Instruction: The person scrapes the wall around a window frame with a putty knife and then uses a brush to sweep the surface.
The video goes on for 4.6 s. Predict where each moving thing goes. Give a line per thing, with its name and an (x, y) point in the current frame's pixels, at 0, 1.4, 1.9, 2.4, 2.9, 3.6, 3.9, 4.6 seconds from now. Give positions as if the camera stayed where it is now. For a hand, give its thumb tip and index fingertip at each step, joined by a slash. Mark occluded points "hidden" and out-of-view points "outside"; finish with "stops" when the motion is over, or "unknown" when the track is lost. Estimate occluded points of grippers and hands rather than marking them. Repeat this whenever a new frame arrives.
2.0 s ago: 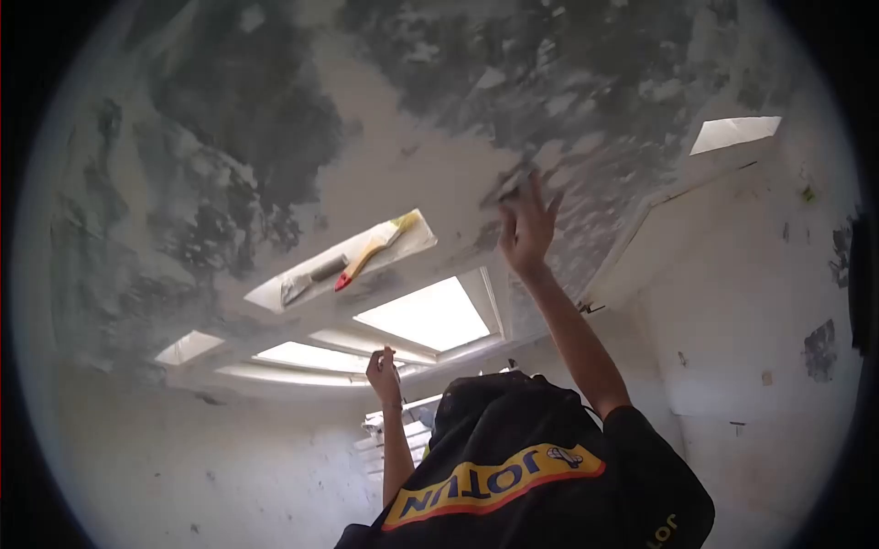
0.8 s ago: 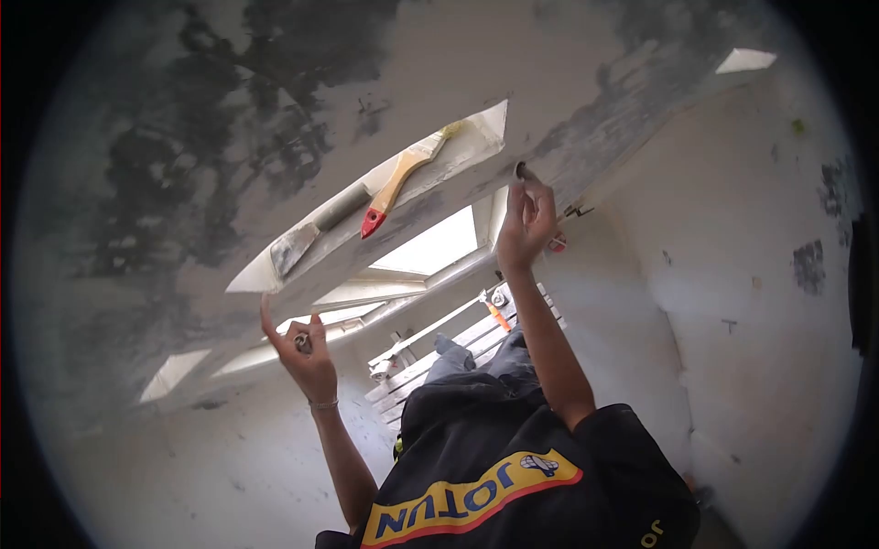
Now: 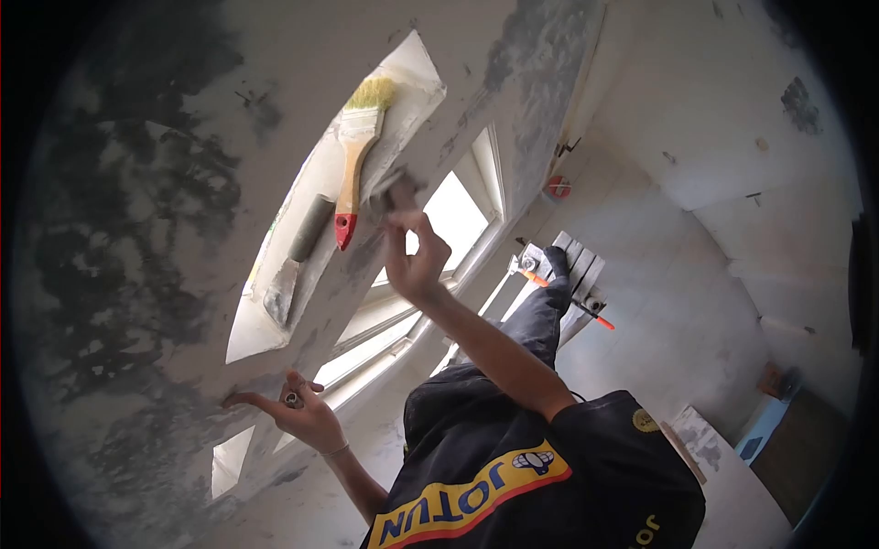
folded grey sandpaper: (396, 189) (350, 274) (366, 235) (395, 230) (388, 244) (396, 235) (389, 249) (375, 272)
right hand: (389, 220)/(392, 220) (355, 285)/(359, 290) (364, 268)/(369, 266) (385, 260)/(393, 239) (360, 295)/(388, 240) (362, 287)/(396, 231) (353, 302)/(386, 245) (346, 326)/(372, 266)

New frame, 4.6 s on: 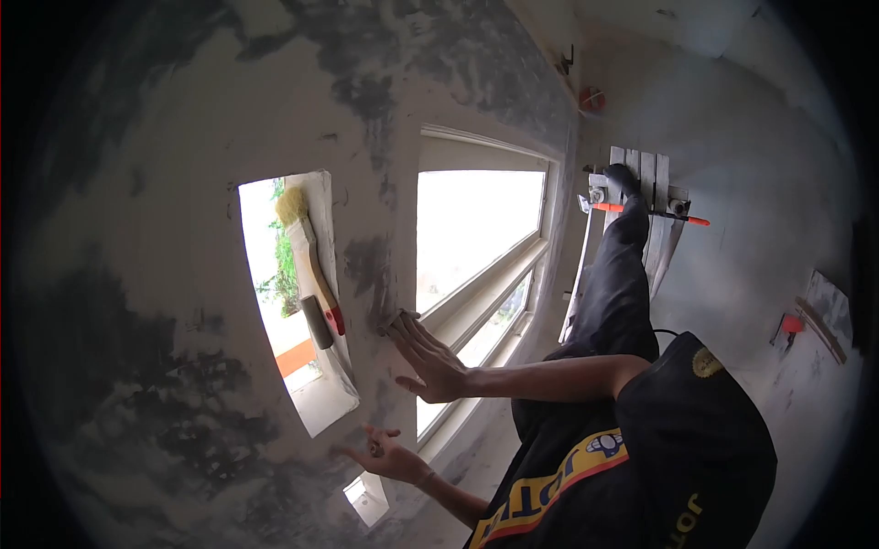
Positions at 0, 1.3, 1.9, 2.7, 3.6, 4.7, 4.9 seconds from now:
folded grey sandpaper: (400, 321) (404, 272) (404, 274) (411, 205) (399, 206) (391, 225) (392, 222)
grey tube-shaped hand tool: (375, 447) (375, 448) (374, 445) (375, 448) (429, 390) outside outside
left hand: (369, 429)/(334, 446) (367, 430)/(334, 447) (366, 425)/(334, 446) (366, 428)/(337, 449) (382, 372)/(405, 323) outside unknown
right hand: (398, 373)/(391, 321) (399, 328)/(400, 267) (396, 333)/(398, 273) (390, 270)/(409, 208) (390, 267)/(398, 206) (409, 271)/(391, 213) (410, 266)/(391, 208)

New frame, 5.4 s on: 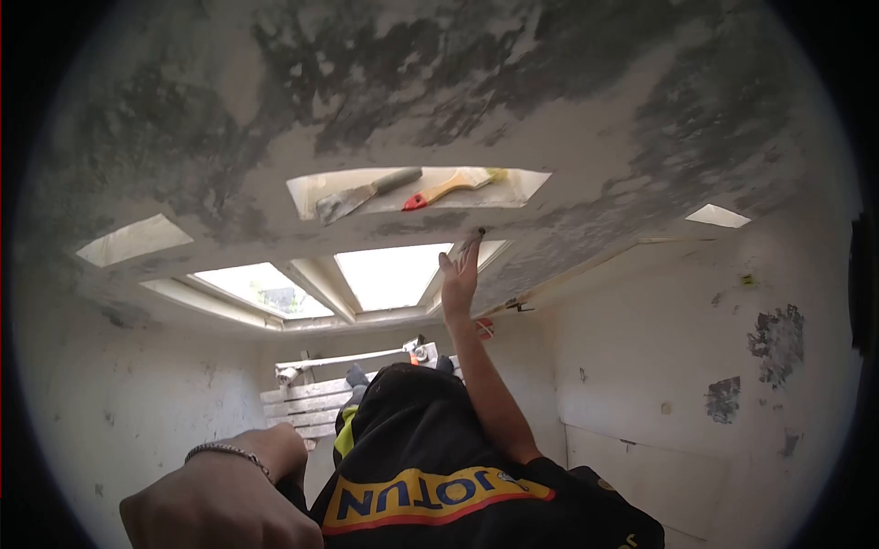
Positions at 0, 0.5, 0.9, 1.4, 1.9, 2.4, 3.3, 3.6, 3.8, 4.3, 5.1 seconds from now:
folded grey sandpaper: (472, 239) (469, 240) (469, 240) (467, 240) (466, 240) (467, 240) (465, 240) (466, 239) (476, 237) (491, 231) (529, 228)
grey tube-shaped hand tool: (231, 439) (258, 372) (286, 324) (241, 502) hidden hidden hidden hidden hidden (274, 360) (389, 331)
right hand: (441, 255)/(478, 234) (441, 252)/(477, 234) (443, 253)/(478, 233) (442, 254)/(475, 233) (442, 252)/(475, 233) (443, 254)/(476, 234) (440, 254)/(475, 231) (442, 253)/(476, 230) (445, 247)/(484, 230) (449, 235)/(490, 229) (478, 231)/(520, 224)

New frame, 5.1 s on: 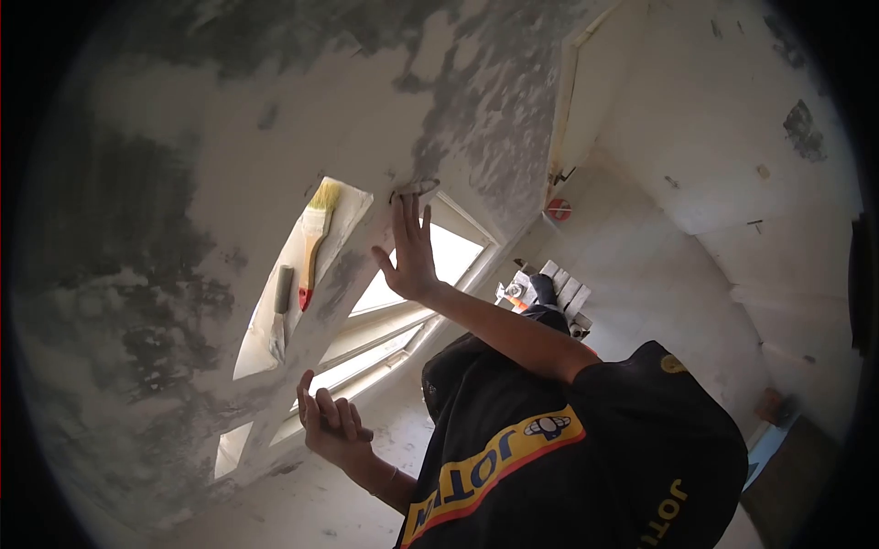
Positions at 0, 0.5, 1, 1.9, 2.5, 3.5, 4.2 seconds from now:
folded grey sandpaper: (413, 189) (416, 186) (428, 125) (420, 147) (405, 98) (311, 189) (366, 41)
grey tube-shaped hand tool: (343, 425) (357, 399) (372, 397) (387, 406) (391, 414) (364, 428) (360, 421)
left hand: (303, 398)/(309, 371) (323, 362)/(329, 337) (343, 361)/(345, 336) (353, 367)/(356, 341) (354, 375)/(357, 352) (330, 398)/(335, 375) (327, 386)/(332, 365)
right hand: (373, 248)/(400, 199) (408, 210)/(405, 196) (431, 145)/(432, 145) (411, 197)/(414, 147) (389, 166)/(392, 106) (309, 265)/(315, 190) (326, 122)/(359, 47)

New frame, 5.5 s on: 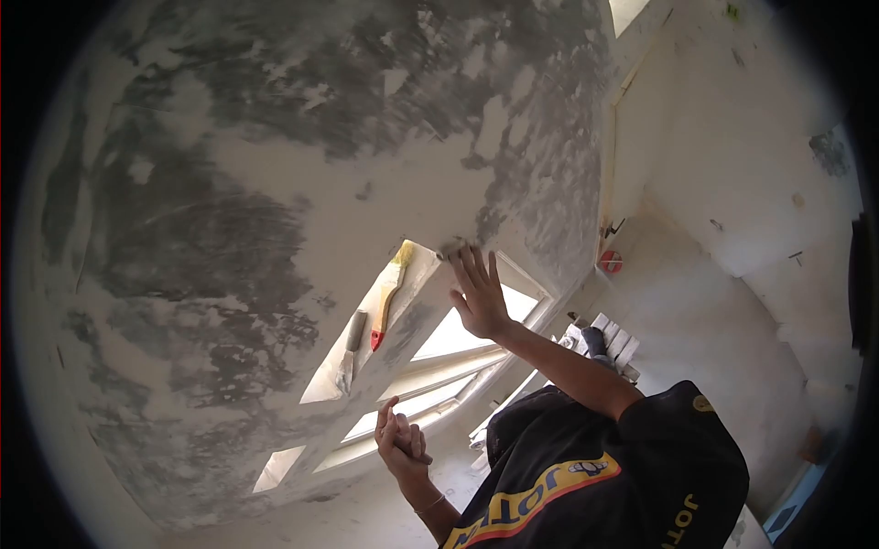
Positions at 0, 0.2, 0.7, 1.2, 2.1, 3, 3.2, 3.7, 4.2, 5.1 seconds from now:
folded grey sandpaper: (456, 250) (480, 231) (465, 251) (468, 249) (513, 221) (520, 226) (484, 260) (510, 235) (498, 243) (525, 227)
grey tube-shaped hand tool: (409, 449) (406, 451) (391, 450) (389, 442) (412, 418) (372, 373) (378, 338) (366, 314) (380, 313) (373, 313)
left hand: (389, 415)/(396, 400) (387, 416)/(395, 402) (373, 416)/(378, 400) (371, 408)/(377, 392) (394, 381)/(400, 367) (382, 355)/(377, 343) (393, 328)/(378, 313) (382, 314)/(352, 294) (405, 305)/(373, 300) (396, 308)/(368, 307)
right hand: (453, 288)/(459, 246) (463, 276)/(479, 233) (444, 299)/(456, 259) (449, 293)/(468, 251) (479, 255)/(510, 229) (489, 248)/(519, 228) (458, 295)/(485, 262) (484, 263)/(507, 241) (472, 276)/(497, 249) (488, 257)/(519, 233)

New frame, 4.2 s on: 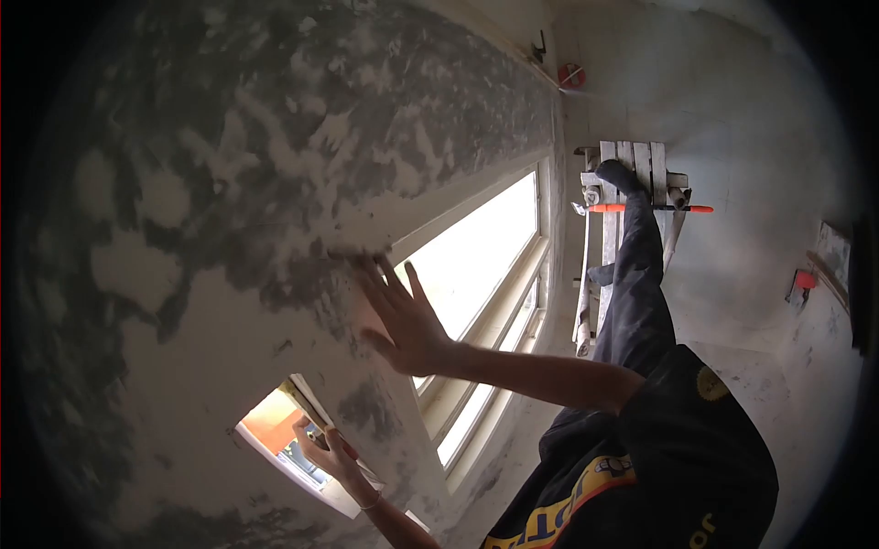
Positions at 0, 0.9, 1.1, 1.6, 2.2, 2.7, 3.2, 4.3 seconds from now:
folded grey sandpaper: (357, 259) (350, 226) (348, 239) (342, 207) (363, 217) (384, 211) (387, 219) (364, 227)
right hand: (360, 333)/(363, 268) (339, 318)/(351, 240) (346, 330)/(350, 256) (337, 300)/(348, 225) (350, 302)/(365, 228) (362, 283)/(382, 224) (370, 285)/(389, 229) (362, 295)/(371, 239)

